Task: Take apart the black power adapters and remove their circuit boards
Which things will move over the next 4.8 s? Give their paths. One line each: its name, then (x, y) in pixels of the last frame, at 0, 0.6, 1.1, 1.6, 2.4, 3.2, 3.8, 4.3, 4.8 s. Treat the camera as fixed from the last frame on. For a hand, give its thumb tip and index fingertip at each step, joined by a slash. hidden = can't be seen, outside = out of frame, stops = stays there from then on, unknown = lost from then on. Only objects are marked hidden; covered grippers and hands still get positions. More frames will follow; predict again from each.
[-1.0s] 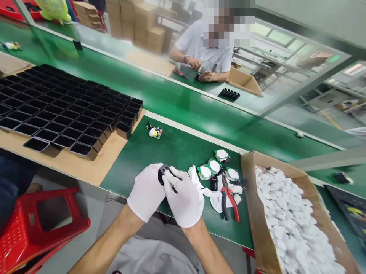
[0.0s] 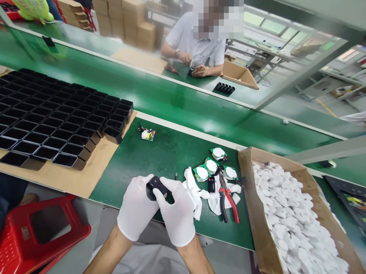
black power adapter: (156, 187) (155, 186) (157, 186) (158, 186) (157, 188) (165, 190) (159, 190) stops
left hand: (154, 186)/(154, 181) (153, 186)/(153, 177) (156, 187)/(155, 177) (156, 185)/(156, 181) (156, 188)/(156, 186) (160, 191)/(159, 189) (158, 191)/(158, 179) (158, 191)/(158, 182) (157, 195)/(156, 177)
right hand: (161, 188)/(159, 179) (159, 188)/(154, 185) (160, 185)/(157, 182) (160, 190)/(157, 186) (159, 191)/(157, 186) (162, 195)/(158, 192) stops

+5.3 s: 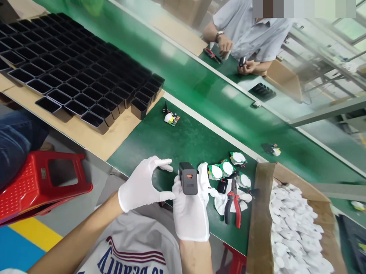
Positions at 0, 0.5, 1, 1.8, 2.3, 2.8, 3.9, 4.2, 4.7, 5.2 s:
black power adapter: (188, 179) (177, 164) (176, 165) (194, 165) (193, 164) (187, 166) (183, 167) (171, 163) (158, 153) (159, 162)
left hand: (171, 190)/(171, 162) (147, 162)/(158, 154) (161, 170)/(165, 155) (188, 171)/(198, 153) (186, 165)/(192, 151) (180, 167)/(185, 160) (185, 172)/(183, 155) (173, 171)/(170, 157) (161, 154)/(159, 144) (161, 167)/(157, 139)
right hand: (174, 185)/(183, 168) (177, 170)/(174, 166) (174, 166)/(188, 158) (206, 154)/(207, 161) (204, 176)/(205, 165) (195, 170)/(196, 159) (201, 171)/(202, 159) (195, 150)/(189, 148) (209, 96)/(214, 94) (189, 182)/(194, 180)

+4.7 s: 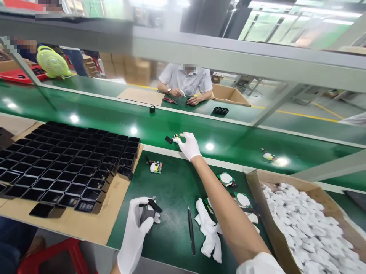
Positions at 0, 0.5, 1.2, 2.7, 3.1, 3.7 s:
black power adapter: (149, 212) (154, 220) (149, 228) (147, 251) stops
black tweezers: (191, 230) (191, 230) (184, 241) hidden (162, 244) (165, 247)
left hand: (152, 213)/(147, 202) (158, 225)/(145, 197) (152, 227)/(149, 209) (147, 259)/(152, 224) (148, 259)/(152, 224) (152, 264)/(153, 225)
right hand: (175, 140)/(179, 136) (190, 228)/(194, 223) (187, 244)/(181, 234) unknown

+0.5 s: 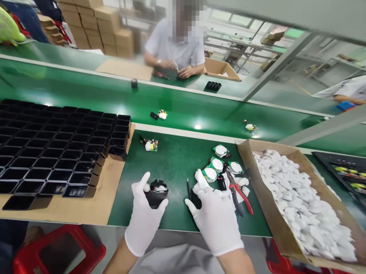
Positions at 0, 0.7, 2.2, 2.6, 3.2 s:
black power adapter: (156, 194) (153, 202) (154, 223) stops
black tweezers: (189, 192) (189, 208) hidden (166, 214) (171, 216)
left hand: (160, 198)/(145, 174) (156, 201)/(150, 185) (154, 229)/(155, 198) (155, 229)/(155, 198) (159, 232)/(157, 198)
right hand: (191, 196)/(194, 191) (193, 210)/(186, 203) unknown

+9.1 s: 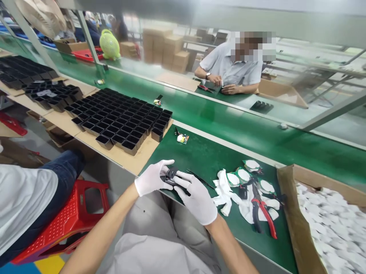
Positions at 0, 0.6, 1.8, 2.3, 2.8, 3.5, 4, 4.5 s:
circuit board with white pad and black plug cap: (182, 139) (182, 139) (182, 139) (182, 139) (181, 140) (232, 156) (240, 157) (243, 170)
black power adapter: (169, 177) (175, 174) (208, 117) stops
empty black adapter shell: (157, 135) (157, 135) (157, 135) (157, 135) (159, 136) (162, 138) (210, 156) (215, 157)
left hand: (172, 189)/(174, 163) (172, 170)/(172, 163) unknown
right hand: (177, 183)/(171, 177) (173, 176)/(175, 170) (227, 122)/(229, 126) unknown

